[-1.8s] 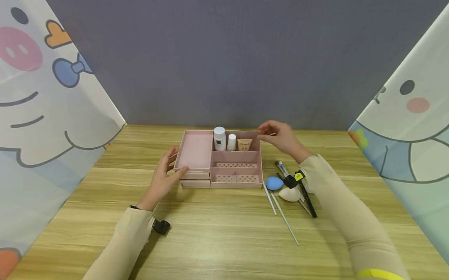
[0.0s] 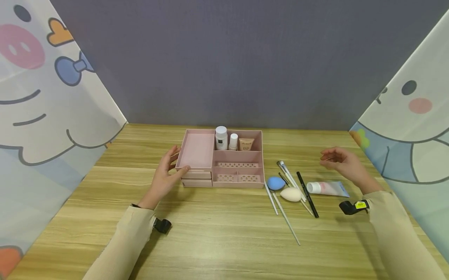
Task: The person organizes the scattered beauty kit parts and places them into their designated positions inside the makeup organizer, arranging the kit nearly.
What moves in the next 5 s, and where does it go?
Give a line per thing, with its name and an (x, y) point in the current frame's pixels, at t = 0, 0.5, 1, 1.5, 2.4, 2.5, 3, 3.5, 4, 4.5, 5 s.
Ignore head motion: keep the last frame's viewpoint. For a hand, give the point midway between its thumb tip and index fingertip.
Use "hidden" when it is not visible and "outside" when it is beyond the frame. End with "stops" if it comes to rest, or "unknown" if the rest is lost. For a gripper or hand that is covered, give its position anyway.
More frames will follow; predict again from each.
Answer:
white, blue and pink tube: (328, 188) (328, 188) (328, 188) (328, 188) (328, 188) (328, 188) (329, 185) (330, 176) (331, 168) (329, 163) (322, 157)
right hand: (325, 160) (337, 172) (343, 186) (346, 193) (348, 192) (348, 192) (349, 188) (355, 176) (356, 165) (352, 153) (344, 146)

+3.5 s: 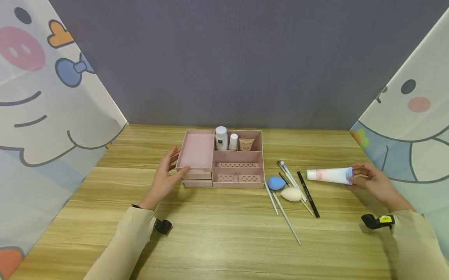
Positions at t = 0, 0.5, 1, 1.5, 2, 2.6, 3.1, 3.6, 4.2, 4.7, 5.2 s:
white, blue and pink tube: (330, 176) (331, 168) (330, 163) (323, 157) (314, 149) (302, 139) (294, 134) (284, 130) (270, 129) (262, 130) (257, 132)
right hand: (355, 176) (356, 164) (352, 153) (344, 145) (330, 136) (315, 124) (303, 118) (290, 113) (276, 111) (268, 112) (261, 116)

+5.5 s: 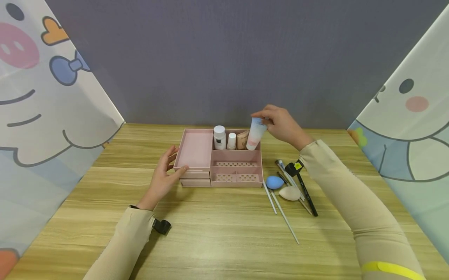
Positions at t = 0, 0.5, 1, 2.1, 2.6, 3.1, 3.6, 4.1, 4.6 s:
right hand: (259, 117) (259, 120) (256, 124) (252, 131) (253, 133) (259, 134) (268, 137) (275, 142) (276, 153)

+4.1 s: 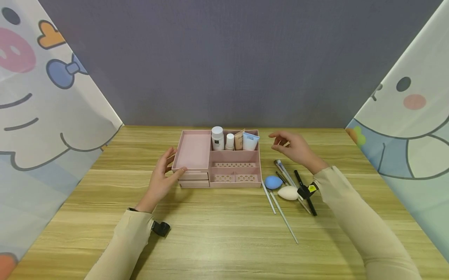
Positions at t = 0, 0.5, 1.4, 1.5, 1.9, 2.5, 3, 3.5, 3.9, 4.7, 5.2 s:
black makeup pencil: (305, 194) (305, 194) (305, 194) (305, 194) (305, 194) (306, 193) (308, 192) (309, 192) (309, 190) (300, 180) (288, 172)
right hand: (273, 142) (275, 153) (282, 169) (285, 170) (294, 174) (299, 181) (301, 182) (301, 183) (301, 181) (289, 168) (278, 161)

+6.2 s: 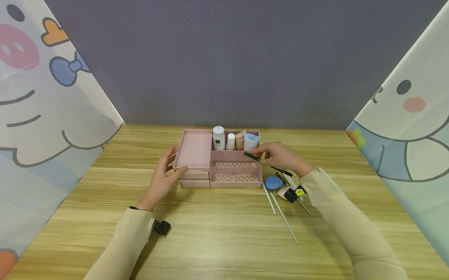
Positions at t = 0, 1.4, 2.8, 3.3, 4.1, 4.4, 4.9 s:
black makeup pencil: (268, 164) (236, 161) (230, 165) (234, 164) stops
right hand: (255, 158) (228, 160) (227, 163) (226, 162) (248, 154) (255, 156) (265, 164)

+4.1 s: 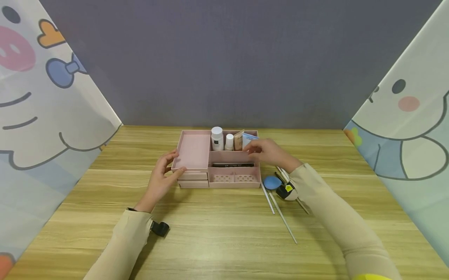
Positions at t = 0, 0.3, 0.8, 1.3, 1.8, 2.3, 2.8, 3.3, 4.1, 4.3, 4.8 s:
cream makeup sponge: (290, 195) (290, 195) (290, 195) (290, 195) (290, 195) (287, 192) (287, 193) (284, 185) (262, 178) (255, 177) (239, 176)
right hand: (246, 155) (254, 156) (264, 164) (272, 171) (281, 182) (287, 192) (288, 194) (285, 186) (262, 179) (255, 179) (238, 178)

